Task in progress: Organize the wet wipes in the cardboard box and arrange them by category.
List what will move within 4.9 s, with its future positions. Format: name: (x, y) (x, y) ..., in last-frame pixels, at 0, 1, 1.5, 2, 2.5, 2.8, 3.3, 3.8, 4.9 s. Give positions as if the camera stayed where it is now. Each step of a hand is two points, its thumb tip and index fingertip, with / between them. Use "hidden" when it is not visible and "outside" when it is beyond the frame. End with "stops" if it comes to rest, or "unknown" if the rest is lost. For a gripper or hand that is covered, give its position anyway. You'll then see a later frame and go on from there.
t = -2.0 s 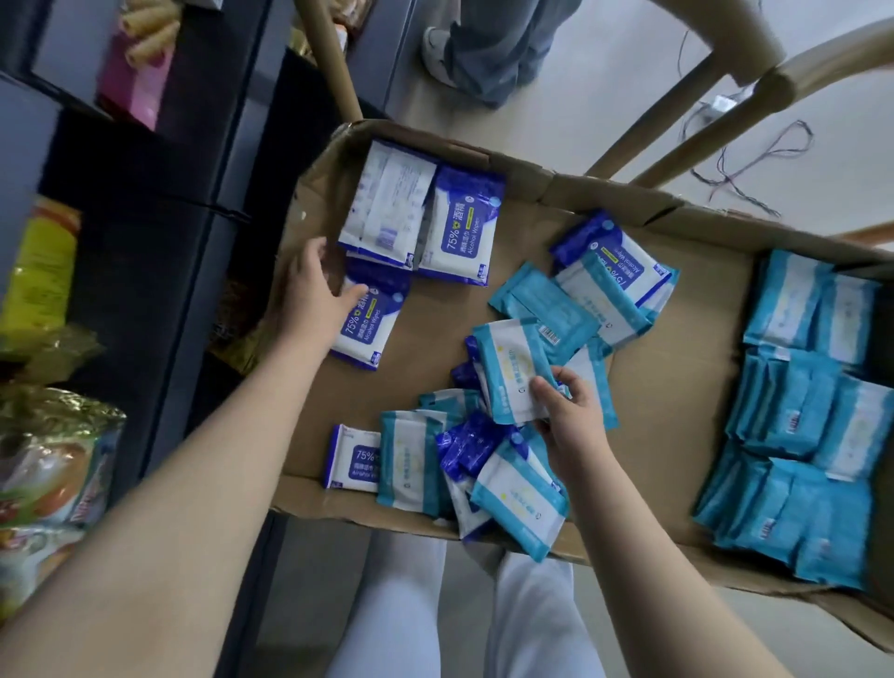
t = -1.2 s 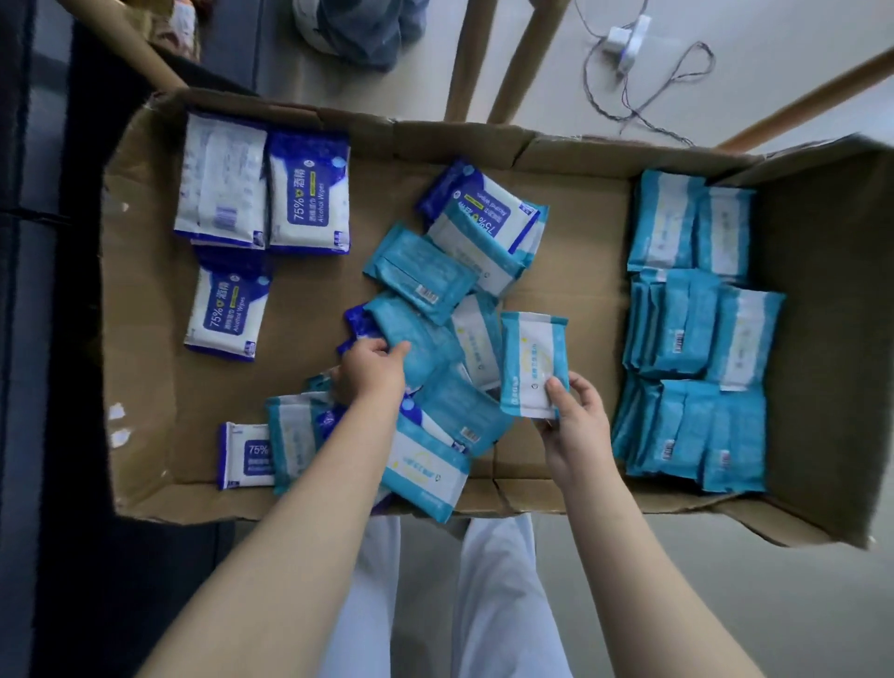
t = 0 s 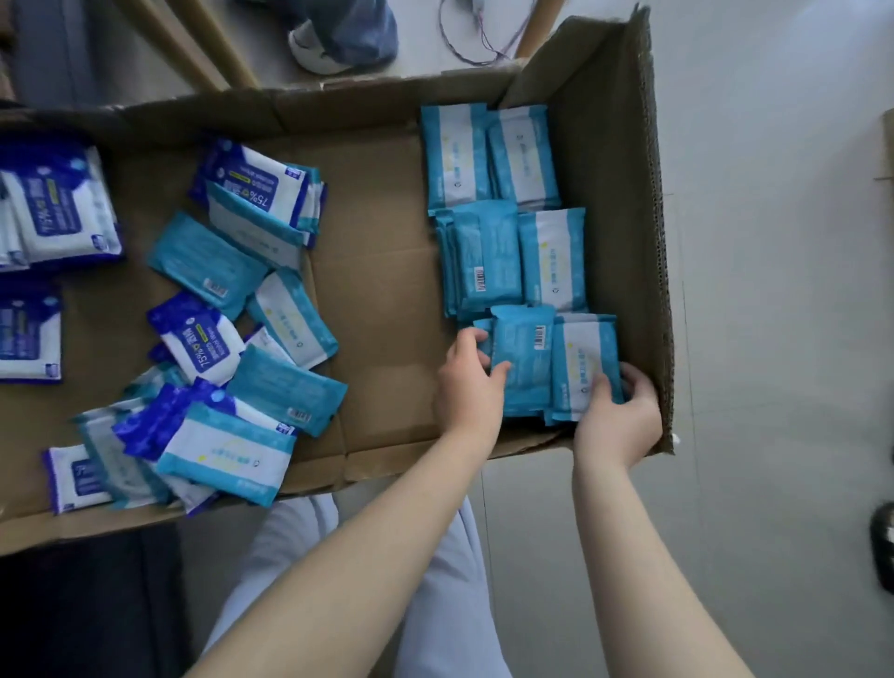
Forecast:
teal wet wipe pack: (226, 452) (232, 452) (207, 375) (399, 205) (454, 157) (470, 151) stops
teal wet wipe pack: (286, 390) (296, 393) (307, 347) (535, 175) (529, 163) (536, 152) stops
teal wet wipe pack: (207, 263) (207, 263) (207, 263) (207, 263) (207, 263) (207, 263) (207, 263) (218, 269) outside
blue alcohol wipe pack: (256, 182) (256, 182) (256, 182) (256, 182) (256, 182) (256, 182) (256, 182) (227, 170) outside
left hand: (505, 358)/(487, 337) (226, 455)/(162, 445) (166, 371)/(169, 366) (359, 153)/(350, 155) (426, 127)/(420, 123) (424, 121)/(405, 116) (180, 232)/(139, 222) (194, 270)/(176, 262) outside
right hand: (609, 374)/(622, 365) (286, 401)/(310, 387) (310, 354)/(305, 349) (547, 175)/(547, 172) (551, 149)/(554, 145) (545, 140)/(562, 137) (264, 166)/(289, 156) (260, 189)/(282, 186) (122, 299)/(164, 285)

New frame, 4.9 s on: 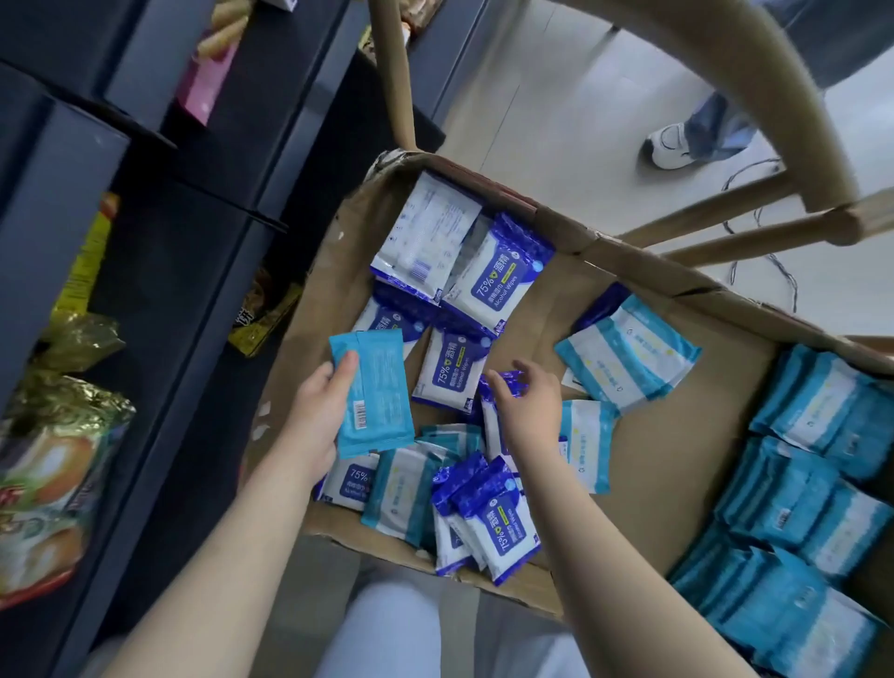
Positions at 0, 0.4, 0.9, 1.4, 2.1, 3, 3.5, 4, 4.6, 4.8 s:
teal wet wipe pack: (372, 391) (402, 417) (380, 412) (463, 406) (721, 407) (843, 414) (843, 414) (843, 414) hidden hidden
blue alcohol wipe pack: (497, 405) (507, 410) (470, 385) (485, 369) stops
teal wet wipe pack: (648, 343) (648, 343) (648, 343) (648, 339) (851, 404) (886, 442) (886, 442) hidden hidden hidden
teal wet wipe pack: (601, 366) (601, 366) (601, 366) (601, 366) (601, 366) (601, 366) (637, 353) (884, 444) outside outside
teal wet wipe pack: (587, 445) (587, 445) (587, 445) (587, 445) (587, 445) (587, 445) (586, 444) (766, 410) (846, 413) (846, 413)
left hand: (354, 351)/(367, 357) (395, 396)/(399, 390) (367, 401)/(370, 382) (451, 396)/(451, 379) (705, 401)/(710, 387) (595, 423)/(565, 396) (585, 449)/(550, 422) (762, 406)/(752, 390) (807, 428)/(780, 391) (664, 411)/(657, 389)
right hand: (490, 369)/(510, 363) (508, 410)/(521, 416) (483, 379)/(492, 382) (631, 365)/(662, 347) (882, 427)/(883, 426) (706, 369)/(724, 338) (650, 368)/(673, 359) outside outside (826, 419)/(843, 402)

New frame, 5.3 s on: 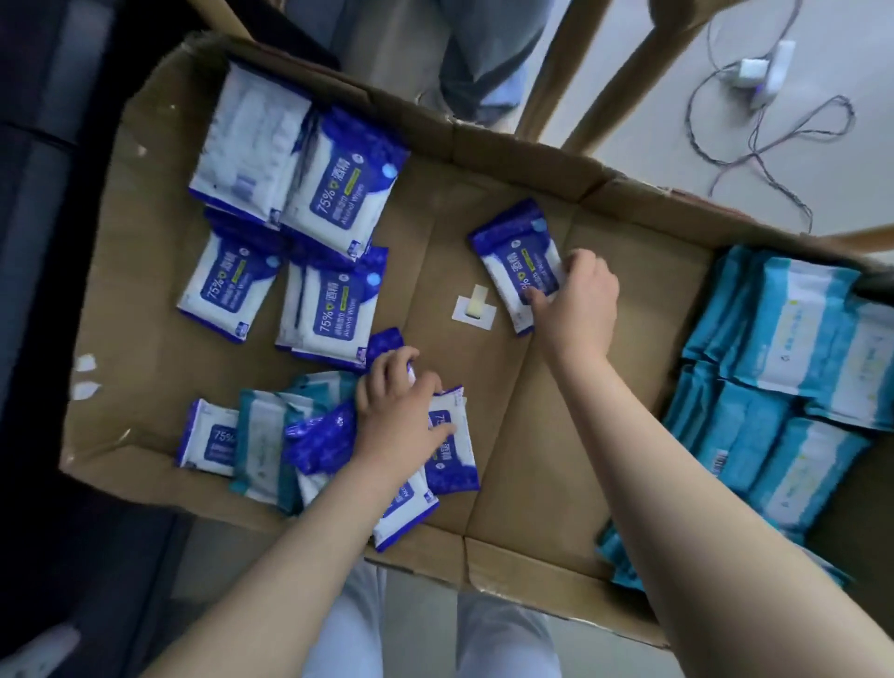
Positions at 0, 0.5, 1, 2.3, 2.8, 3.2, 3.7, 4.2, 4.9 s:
blue alcohol wipe pack: (520, 263) (574, 332) (347, 312) (271, 292) (271, 292) (271, 292) hidden hidden hidden
blue alcohol wipe pack: (447, 440) (443, 389) (199, 271) (189, 277) (189, 277) (189, 277) hidden hidden hidden
blue alcohol wipe pack: (386, 350) (386, 350) hidden (408, 390) (485, 390) (409, 392) (271, 295) (268, 284) (268, 284)
blue alcohol wipe pack: (391, 500) (391, 500) (391, 500) (342, 459) (361, 479) (231, 410) (166, 270) hidden hidden
left hand: (454, 421)/(437, 390) (401, 382)/(389, 382) (177, 306)/(160, 283) (340, 462)/(313, 452) (338, 461)/(340, 456) (187, 379)/(209, 399) (163, 237)/(152, 223) (184, 225)/(188, 170) (186, 217)/(197, 182)
right hand: (533, 286)/(566, 264) (557, 356)/(558, 348) (334, 339)/(342, 326) (414, 431)/(428, 427) (490, 423)/(501, 408) (414, 431)/(413, 419) (281, 329)/(288, 316) (339, 251)/(377, 246) (370, 213)/(404, 206)

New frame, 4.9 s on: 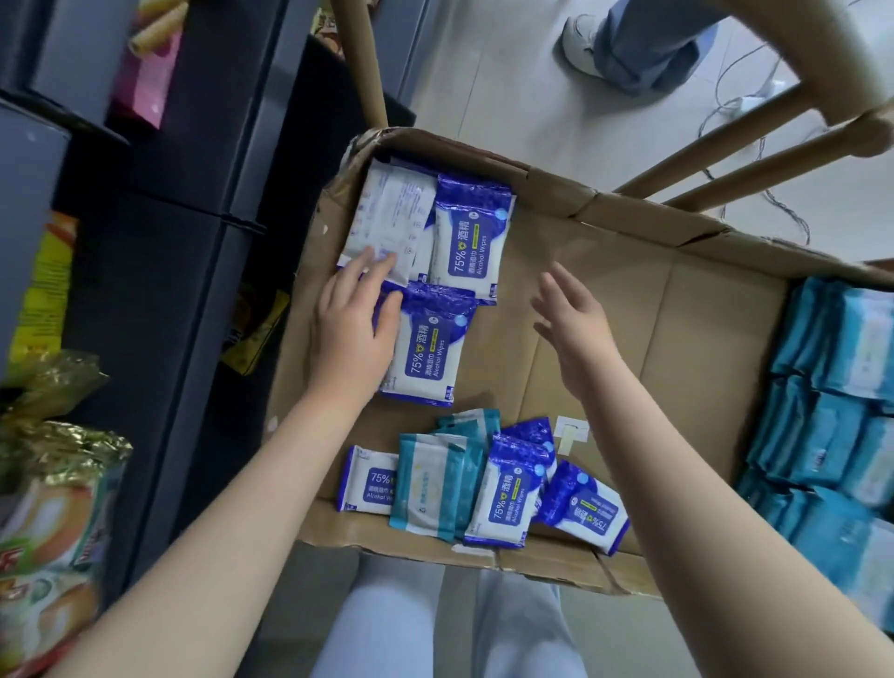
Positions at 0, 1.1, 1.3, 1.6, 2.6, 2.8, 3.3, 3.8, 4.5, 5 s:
blue alcohol wipe pack: (508, 489) (515, 468) (421, 413) (360, 330) (346, 332) stops
blue alcohol wipe pack: (584, 506) (626, 485) (560, 433) (435, 346) (428, 343) stops
teal wet wipe pack: (427, 485) (427, 485) (427, 485) (427, 485) (435, 469) (464, 466) (815, 486) (842, 442) stops
teal wet wipe pack: (465, 486) (465, 486) (465, 486) (465, 486) (476, 467) (509, 469) outside (890, 461) stops
teal wet wipe pack: hidden hidden hidden hidden hidden hidden (578, 519) (578, 519) (470, 473) (460, 479)
teal wet wipe pack: hidden hidden hidden hidden hidden hidden (580, 489) (580, 489) (505, 463) (491, 470)
left hand: (394, 292)/(388, 257) (515, 504)/(509, 505) (414, 449)/(421, 441) (339, 360)/(334, 344) (437, 478)/(410, 463) (471, 476)/(444, 455) (818, 499)/(803, 477) (752, 462)/(744, 444) (475, 468)/(432, 449) (466, 476)/(434, 467)
right hand: (540, 275)/(550, 263) (642, 484)/(638, 481) (577, 442)/(571, 434) (443, 347)/(450, 344) (500, 466)/(482, 477) (528, 473)/(518, 477) outside outside (503, 466)/(500, 445) (489, 470)/(490, 452)

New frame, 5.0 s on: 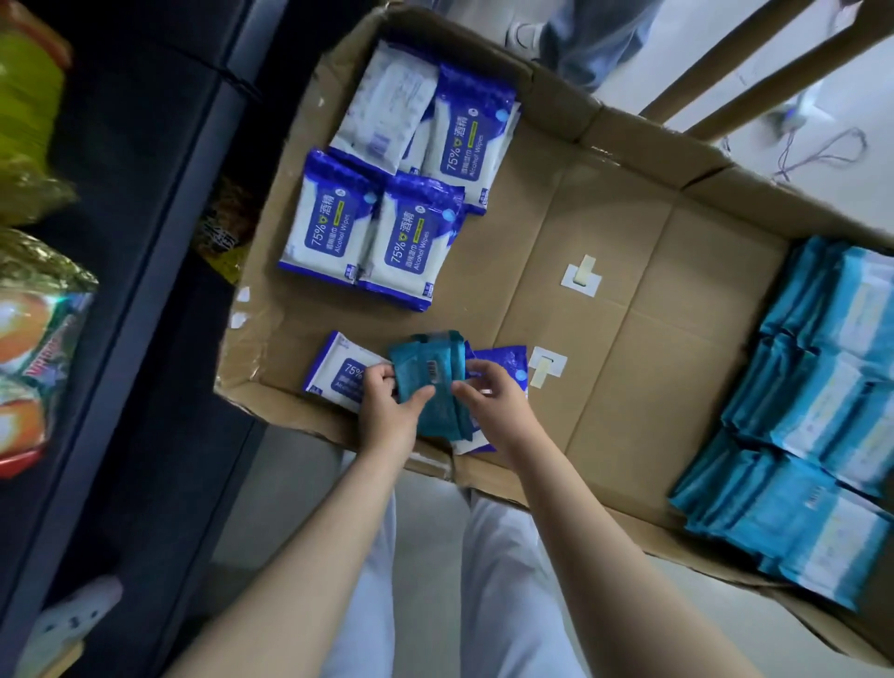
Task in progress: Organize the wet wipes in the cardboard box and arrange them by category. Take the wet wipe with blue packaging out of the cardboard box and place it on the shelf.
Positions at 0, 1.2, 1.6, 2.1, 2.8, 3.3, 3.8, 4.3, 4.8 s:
teal wet wipe pack: (423, 380) (787, 507) (793, 507) (793, 507) (793, 507) (793, 507) (793, 507) (793, 507) hidden
teal wet wipe pack: (455, 375) (828, 535) (836, 544) (836, 544) (836, 544) (836, 544) (836, 544) (836, 544) hidden
blue alcohol wipe pack: (344, 373) (344, 373) (344, 373) (368, 379) (333, 227) (332, 215) (331, 215) (300, 263) outside
blue alcohol wipe pack: (503, 368) (503, 368) (503, 368) (493, 385) (466, 262) (420, 234) (420, 234) (420, 234) hidden
blue alcohol wipe pack: (471, 439) (471, 439) (471, 439) (471, 439) (471, 439) (471, 439) (429, 382) (462, 357) (469, 579)
left hand: (432, 386)/(401, 372) (797, 501)/(791, 472) (581, 401)/(571, 376) (396, 380)/(326, 343) (281, 255)/(279, 247) (297, 287)/(275, 289) (312, 256)/(314, 268) (288, 302)/(282, 287) outside
right hand: (455, 378)/(460, 365) (888, 552)/(884, 539) (724, 452)/(744, 437) (500, 394)/(517, 385) (492, 259)/(493, 252) (468, 322)/(475, 323) (446, 395)/(458, 394) (464, 369)/(468, 362) (502, 476)/(490, 441)

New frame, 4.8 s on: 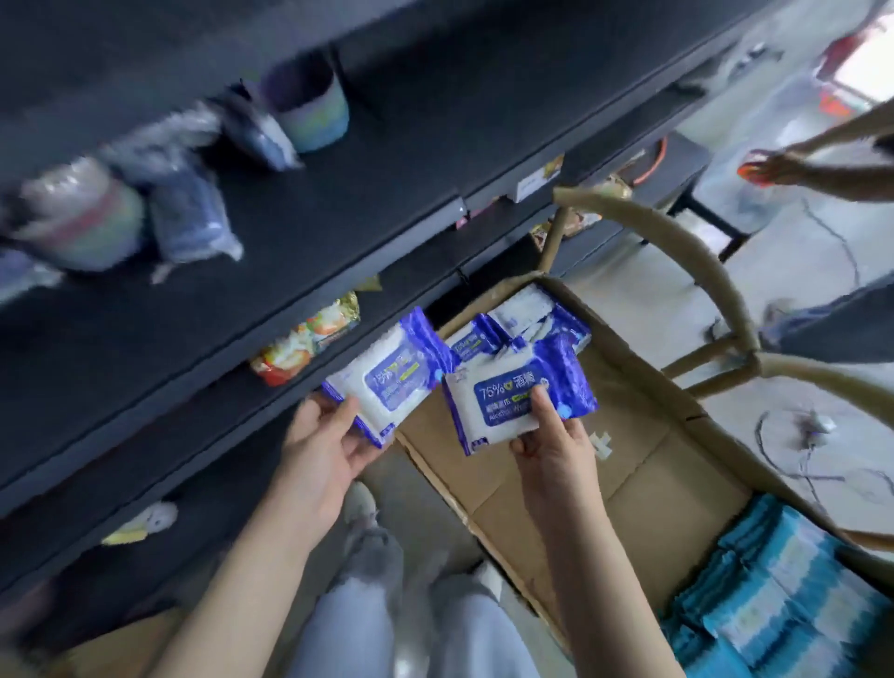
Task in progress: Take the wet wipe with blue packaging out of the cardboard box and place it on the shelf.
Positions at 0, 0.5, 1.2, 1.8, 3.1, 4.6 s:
blue alcohol wipe pack: (393, 376) outside hidden hidden outside outside
blue alcohol wipe pack: (517, 393) outside outside outside outside outside
left hand: (353, 398)/(358, 388) outside unknown
right hand: (529, 386)/(528, 385) outside unknown

